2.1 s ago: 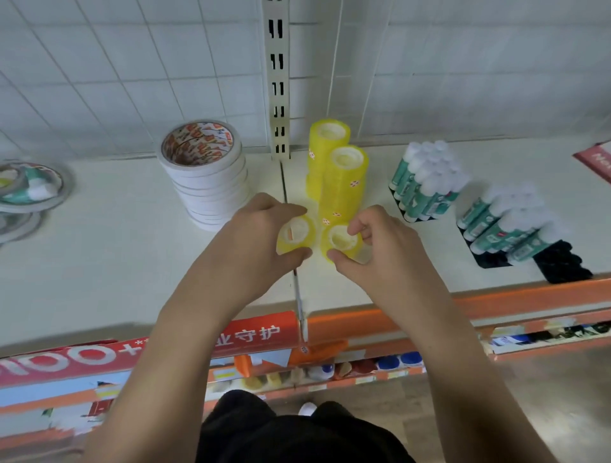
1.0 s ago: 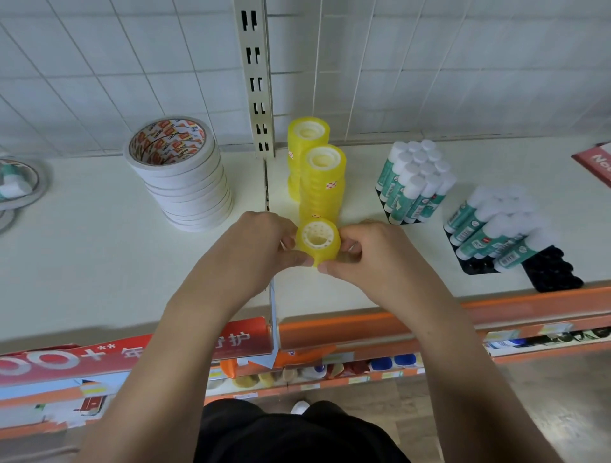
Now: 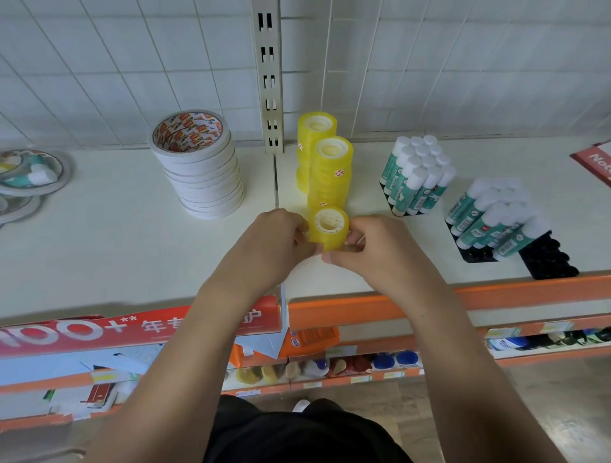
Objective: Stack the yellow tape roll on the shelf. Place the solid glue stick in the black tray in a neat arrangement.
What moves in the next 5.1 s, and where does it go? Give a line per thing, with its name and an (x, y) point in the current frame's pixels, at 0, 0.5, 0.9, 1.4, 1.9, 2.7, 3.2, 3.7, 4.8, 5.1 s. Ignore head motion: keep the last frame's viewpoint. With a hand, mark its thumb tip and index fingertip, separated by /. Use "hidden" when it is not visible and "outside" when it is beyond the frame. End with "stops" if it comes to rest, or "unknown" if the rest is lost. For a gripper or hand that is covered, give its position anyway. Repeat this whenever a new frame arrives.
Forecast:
green and white glue stick: hidden hidden outside outside outside outside outside outside (429, 426) (475, 336)
green and white glue stick: hidden hidden outside outside outside outside outside outside (352, 383) (422, 302)
left hand: (320, 245)/(306, 238) (216, 249)/(216, 247) outside outside outside outside outside outside (358, 391)/(374, 371) (424, 307)/(430, 293)
right hand: (322, 256)/(341, 250) (226, 270)/(240, 265) outside outside outside outside outside outside (425, 456)/(419, 400) (480, 357)/(465, 312)

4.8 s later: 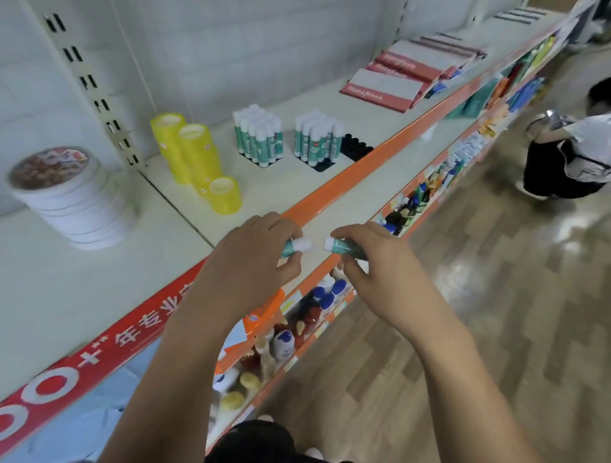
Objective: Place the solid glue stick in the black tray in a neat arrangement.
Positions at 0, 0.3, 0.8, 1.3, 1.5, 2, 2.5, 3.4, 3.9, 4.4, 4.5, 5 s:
green and white glue stick: (345, 247) (342, 196) (335, 164) (340, 158) (340, 159) (336, 143) (340, 132) (336, 142) (331, 136) stops
green and white glue stick: (294, 246) (305, 192) (311, 171) (323, 168) (328, 167) (340, 163) (340, 163) (340, 163) (340, 163) (338, 152) (337, 150) (337, 128)
left hand: (300, 249)/(301, 236) (308, 196)/(307, 188) (312, 175)/(311, 169) (337, 163)/(324, 163) (333, 161)/(326, 157) (340, 144)/(331, 136) (340, 130)/(338, 124) (331, 135)/(330, 137) (329, 154)/(326, 147) (331, 159)/(328, 153) (334, 155)/(331, 143) (327, 135)/(326, 123)
right hand: (348, 255)/(331, 234) (348, 202)/(328, 185) (340, 167)/(326, 155) (343, 156)/(331, 148) (343, 160)/(330, 150) (339, 153)/(342, 147) (347, 143)/(350, 134) (335, 136)/(338, 133) (338, 149)/(339, 147) (335, 158)/(330, 158) (336, 156)/(330, 156) (330, 141)/(333, 139)

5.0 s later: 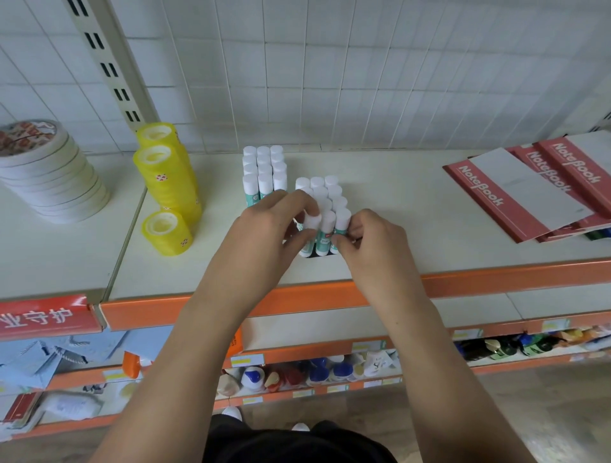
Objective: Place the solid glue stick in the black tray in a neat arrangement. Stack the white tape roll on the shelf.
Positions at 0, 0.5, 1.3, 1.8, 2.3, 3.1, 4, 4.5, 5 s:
green and white glue stick: (326, 233) (326, 233) (320, 223) (308, 198) (308, 194) (308, 194) hidden hidden hidden
green and white glue stick: (309, 234) (310, 233) (305, 224) (295, 197) (295, 194) (295, 194) hidden hidden hidden
black tray filled with glue sticks: (322, 225) (322, 225) (319, 217) (308, 193) stops
black plastic tray: (383, 245) (383, 245) (383, 245) (383, 245) (383, 245) (327, 254) hidden hidden hidden
left hand: (311, 231)/(314, 216) (305, 227)/(304, 218) (302, 233)/(295, 236) (289, 206)/(285, 224) (286, 215)/(282, 221) (302, 244)/(300, 241) outside outside outside
right hand: (336, 234)/(345, 233) (336, 231)/(344, 231) (328, 228)/(337, 229) (320, 202)/(325, 205) (321, 217)/(325, 210) (320, 255)/(330, 237) outside outside outside

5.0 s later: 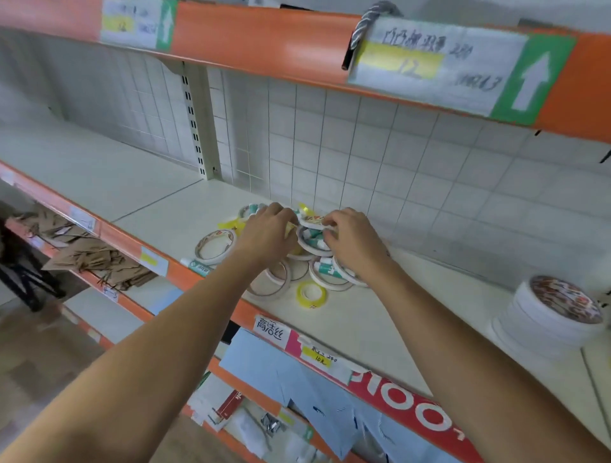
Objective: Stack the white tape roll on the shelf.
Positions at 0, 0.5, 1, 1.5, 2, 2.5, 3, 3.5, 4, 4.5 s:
white tape roll: (315, 222) (316, 221) (322, 221) (334, 228) (439, 278) (569, 290) (568, 297) (564, 308) (568, 303) (569, 300)
white tape roll: hidden hidden (277, 227) (287, 219) (387, 252) (506, 262) (564, 274) (585, 300) (576, 293) (574, 290)
left hand: (293, 231)/(293, 220) (290, 223)/(293, 219) (286, 243)/(293, 222) (295, 235)/(305, 212) (392, 277)/(405, 251) (523, 290)/(525, 258) (599, 305)/(579, 264) (605, 342)/(602, 289) (581, 325)/(545, 283) (580, 322)/(534, 290)
right hand: (327, 231)/(325, 223) (297, 223)/(322, 215) (305, 226)/(326, 209) (316, 234)/(337, 214) (410, 286)/(437, 264) (545, 303)/(578, 279) (562, 323)/(587, 280) (569, 339)/(590, 320) (570, 329)/(585, 321) (571, 328)/(579, 312)

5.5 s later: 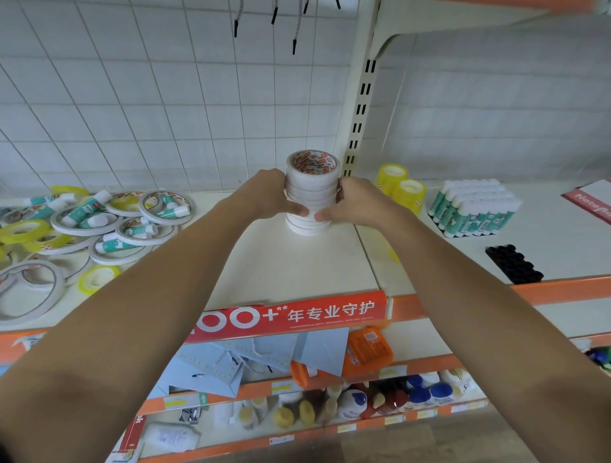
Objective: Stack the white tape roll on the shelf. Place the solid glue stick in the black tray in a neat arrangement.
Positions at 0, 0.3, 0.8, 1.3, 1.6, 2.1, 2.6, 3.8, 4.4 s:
green and white glue stick: (173, 211) (173, 211) (173, 211) (173, 211) (173, 211) (171, 201) (171, 207) (449, 258) (505, 254)
green and white glue stick: (88, 208) (88, 208) (88, 208) (88, 208) hidden hidden hidden (420, 258) (482, 269)
left hand: (307, 215)/(284, 199) (279, 218)/(267, 214) (139, 206)/(139, 200) (73, 200)/(82, 198) (86, 201)/(93, 198) (106, 191)/(115, 189) (104, 203)/(95, 197) (415, 263)/(423, 252) (486, 268)/(486, 263)
right hand: (316, 220)/(331, 204) (297, 246)/(303, 250) (191, 208)/(188, 210) (139, 199)/(135, 195) (143, 198)/(147, 194) (137, 214)/(159, 187) (163, 213)/(167, 212) (456, 269)/(453, 257) (518, 261)/(512, 251)

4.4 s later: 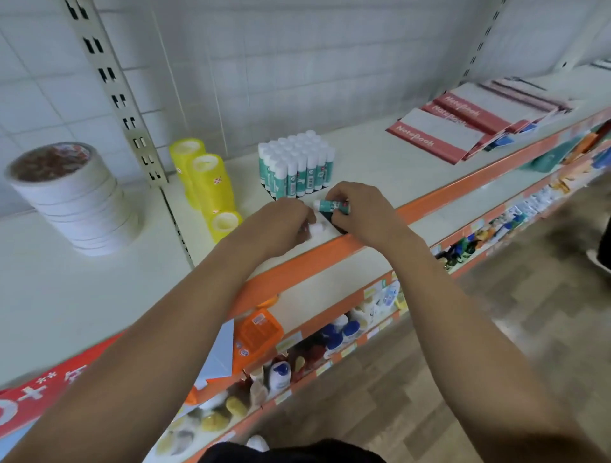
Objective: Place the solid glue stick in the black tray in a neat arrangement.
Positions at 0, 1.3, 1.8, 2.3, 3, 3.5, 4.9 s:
green and white glue stick: (331, 206) (349, 187) (360, 177) (364, 169) (369, 173) (381, 166) (381, 166)
green and white glue stick: (313, 228) (313, 238) (313, 238) (313, 238) (313, 238) (313, 239) (321, 179)
left hand: (310, 229)/(314, 222) (323, 192)/(320, 184) (329, 194)/(326, 186) (336, 200)/(330, 198) (335, 200)/(329, 198) (330, 233)/(324, 224) (330, 170)/(326, 163)
right hand: (336, 212)/(331, 204) (343, 195)/(333, 183) (347, 187)/(343, 171) (346, 178)/(338, 155) (343, 187)/(335, 165) (337, 204)/(329, 199) (334, 214)/(341, 213)

